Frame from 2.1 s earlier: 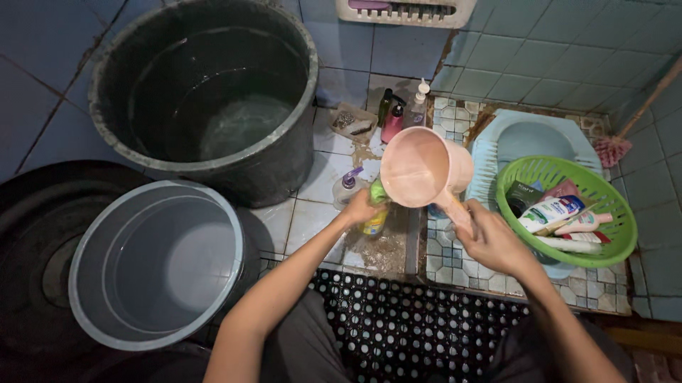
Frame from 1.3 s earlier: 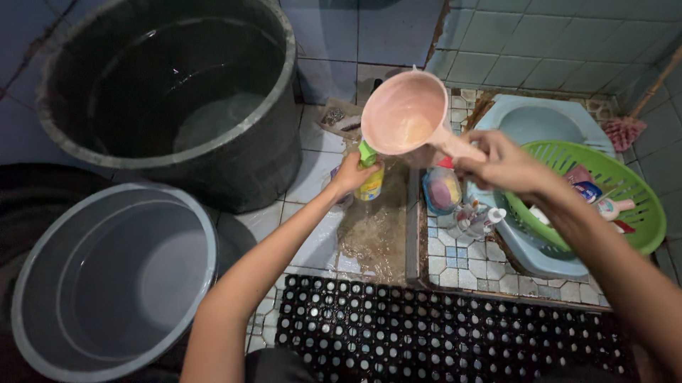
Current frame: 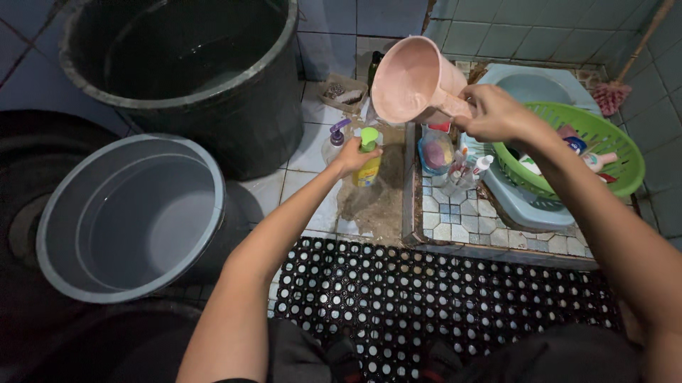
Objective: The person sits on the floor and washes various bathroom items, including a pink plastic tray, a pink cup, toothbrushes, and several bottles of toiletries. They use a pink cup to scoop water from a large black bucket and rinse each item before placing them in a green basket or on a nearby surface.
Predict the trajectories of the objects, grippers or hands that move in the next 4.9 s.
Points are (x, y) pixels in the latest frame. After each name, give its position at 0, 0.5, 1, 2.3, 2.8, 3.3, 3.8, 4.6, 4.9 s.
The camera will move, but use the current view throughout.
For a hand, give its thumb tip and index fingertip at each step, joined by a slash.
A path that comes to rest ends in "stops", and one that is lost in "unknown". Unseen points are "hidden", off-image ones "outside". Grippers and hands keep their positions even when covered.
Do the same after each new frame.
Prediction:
pink plastic water dipper: (416, 82) (414, 87) (415, 91) (412, 73) outside outside (435, 88) (429, 123) (428, 121)
yellow bottle with green pump: (368, 163) (367, 172) (365, 176) (357, 153) (369, 74) (369, 79) (383, 170) (376, 196) (383, 187)
left hand: (382, 152)/(378, 150) (372, 136)/(369, 144) (381, 157)/(375, 153) (377, 142)/(370, 137) (385, 64)/(379, 63) (371, 65)/(365, 71) (390, 161)/(386, 164) (384, 197)/(380, 192) (382, 176)/(373, 169)
right hand: (460, 122)/(462, 105) (455, 128)/(460, 112) (458, 131)/(462, 112) (441, 78)/(438, 85) outside (538, 22)/(528, 20) (475, 150)/(480, 134) (460, 176)/(465, 165) (458, 177)/(464, 168)

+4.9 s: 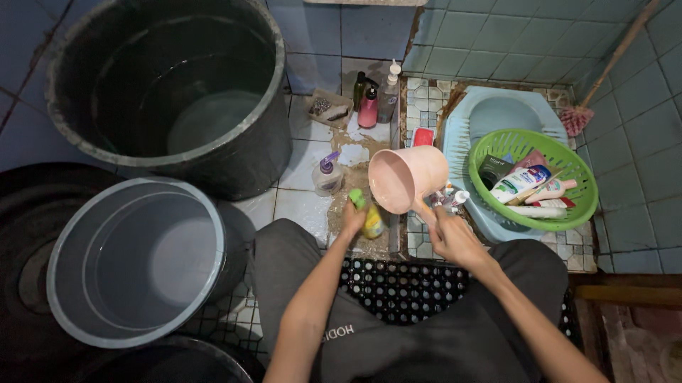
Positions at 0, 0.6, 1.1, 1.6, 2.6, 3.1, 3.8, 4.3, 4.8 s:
pink plastic water dipper: (406, 178) (409, 171) (408, 167) (409, 149) (441, 150) (399, 81) (220, 64) (213, 100) outside
left hand: (368, 206)/(360, 198) (365, 188)/(374, 192) (365, 190)/(373, 191) (372, 203)/(364, 189) (359, 241)/(354, 225) (264, 98)/(220, 65) (259, 122)/(244, 123) (258, 120)/(242, 120) (261, 126)/(243, 123)
right hand: (432, 228)/(437, 220) (437, 226)/(438, 206) (437, 226)/(437, 204) (441, 224)/(439, 212) (462, 212)/(461, 208) (426, 140)/(424, 144) (238, 78)/(242, 79) (232, 98)/(236, 103) (293, 37)/(299, 34)

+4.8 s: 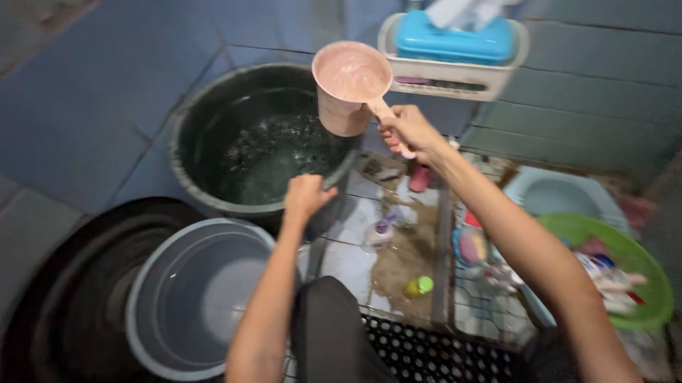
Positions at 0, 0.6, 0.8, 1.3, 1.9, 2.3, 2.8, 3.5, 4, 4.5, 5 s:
pink plastic water dipper: (351, 85) (523, 264) (495, 306) (467, 309) (474, 317) (486, 329) (478, 314) (481, 276) (445, 202) (441, 195) (444, 189)
dark green face wash tube: (558, 248) (558, 248) (558, 248) (558, 248) (558, 248) (549, 242) (579, 215) (403, 221) (402, 226) (400, 220) (405, 225)
left hand: (336, 192)/(320, 188) (329, 189)/(312, 180) (331, 187)/(308, 182) (455, 225)/(450, 211) (562, 258)/(559, 245) (546, 266)/(541, 244) (570, 235)/(556, 204) (404, 219)/(400, 216) (400, 215)/(408, 226) (406, 231)/(404, 222) (394, 214)/(411, 225)
right hand: (380, 126)/(385, 124) (575, 351)/(571, 341) outside/(539, 369) (506, 370)/(503, 357) (502, 350)/(499, 353) (496, 339)/(499, 352) (500, 336)/(498, 343) (515, 326)/(507, 308) (467, 231)/(479, 224) (462, 222)/(473, 216) (464, 216)/(476, 210)

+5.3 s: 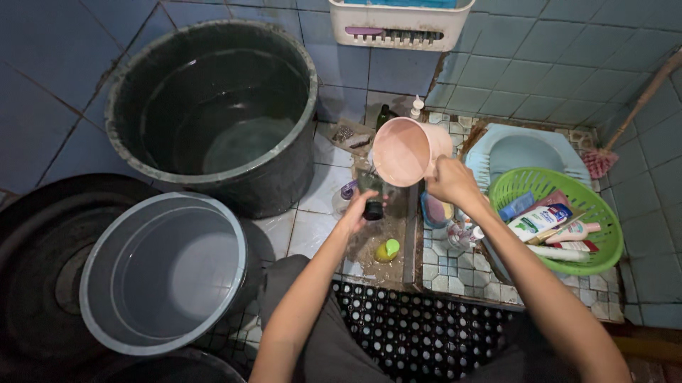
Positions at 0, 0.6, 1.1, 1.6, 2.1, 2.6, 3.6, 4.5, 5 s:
pink plastic water dipper: (409, 152) (415, 157) (418, 152) (413, 161) (425, 202) (414, 228) (659, 273) (661, 235) (424, 161)
dark green face wash tube: (371, 193) (373, 187) (383, 199) (372, 204) (346, 242) (339, 236) stops
white shampoo bottle with blue cap: (539, 221) (539, 221) (539, 221) (539, 221) (539, 221) (539, 221) (540, 225) (503, 169) (372, 188)
left hand: (373, 192)/(372, 187) (384, 190)/(367, 185) (385, 198)/(382, 186) (376, 202)/(368, 200) (347, 228)/(339, 227) (342, 224)/(339, 235) (534, 222)/(534, 202) (509, 153)/(511, 155) (377, 181)/(371, 171)
right hand: (431, 178)/(442, 173) (439, 186)/(450, 178) (444, 180)/(451, 174) (433, 194)/(438, 191) (443, 242)/(445, 239) (430, 266)/(432, 265) (671, 351)/(658, 336) (668, 305)/(660, 297) (455, 205)/(459, 192)

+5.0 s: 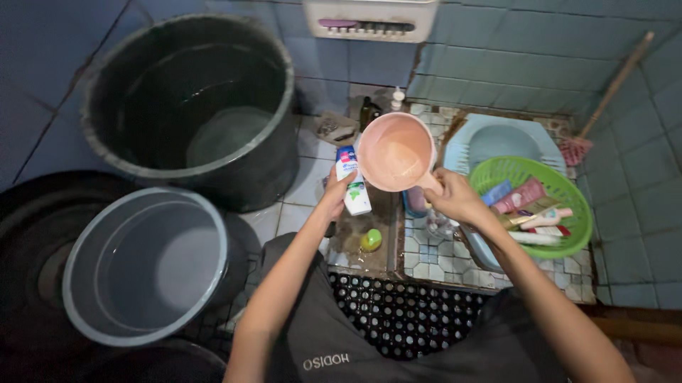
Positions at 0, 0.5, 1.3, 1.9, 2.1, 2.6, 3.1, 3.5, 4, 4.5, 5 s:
pink plastic water dipper: (396, 152) (378, 148) (380, 151) (382, 154) (386, 154) (393, 145) (396, 138) (392, 140) (388, 133) (380, 135) (415, 168)
white shampoo bottle with blue cap: (352, 181) (345, 188) (362, 196) (355, 187) (359, 190) (366, 191) (370, 202) (368, 208) (364, 190) (356, 194) (363, 203)
left hand: (355, 173)/(350, 164) (352, 181)/(348, 174) (367, 193)/(363, 177) (360, 181)/(363, 177) (360, 181)/(362, 173) (372, 192)/(372, 183) (378, 200)/(372, 185) (376, 187)/(377, 191) (375, 192)/(369, 182) (365, 194)/(358, 184) (370, 201)/(364, 190)
right hand: (426, 194)/(431, 181) (405, 177)/(412, 167) (405, 181)/(410, 167) (406, 187)/(414, 170) (413, 189)/(420, 174) (419, 180)/(424, 163) (419, 172)/(428, 158) (419, 176)/(424, 160) (421, 175)/(422, 164) (411, 187)/(414, 179) (423, 216)/(432, 208)

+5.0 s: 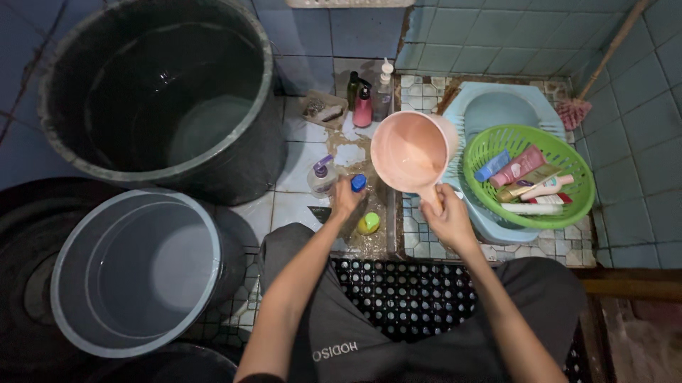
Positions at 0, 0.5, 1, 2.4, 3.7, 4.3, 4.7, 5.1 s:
pink plastic water dipper: (412, 151) (447, 169) (421, 130) (197, 72) outside (655, 195) (483, 129) (383, 121)
slim white toiletry bottle: (532, 209) (532, 209) (532, 209) hidden (540, 208) (516, 136) (371, 139) (342, 159)
left hand: (365, 187)/(359, 176) (363, 203)/(359, 199) (322, 160)/(315, 149) (166, 124)/(169, 131) (511, 219)/(510, 206) (492, 136)/(498, 131) (373, 132)/(372, 134) (345, 149)/(347, 147)
right hand: (424, 202)/(432, 193) (452, 224)/(453, 219) (434, 184)/(428, 179) (218, 83)/(220, 87) outside (650, 266)/(650, 258) (509, 199)/(507, 183) (414, 162)/(419, 140)

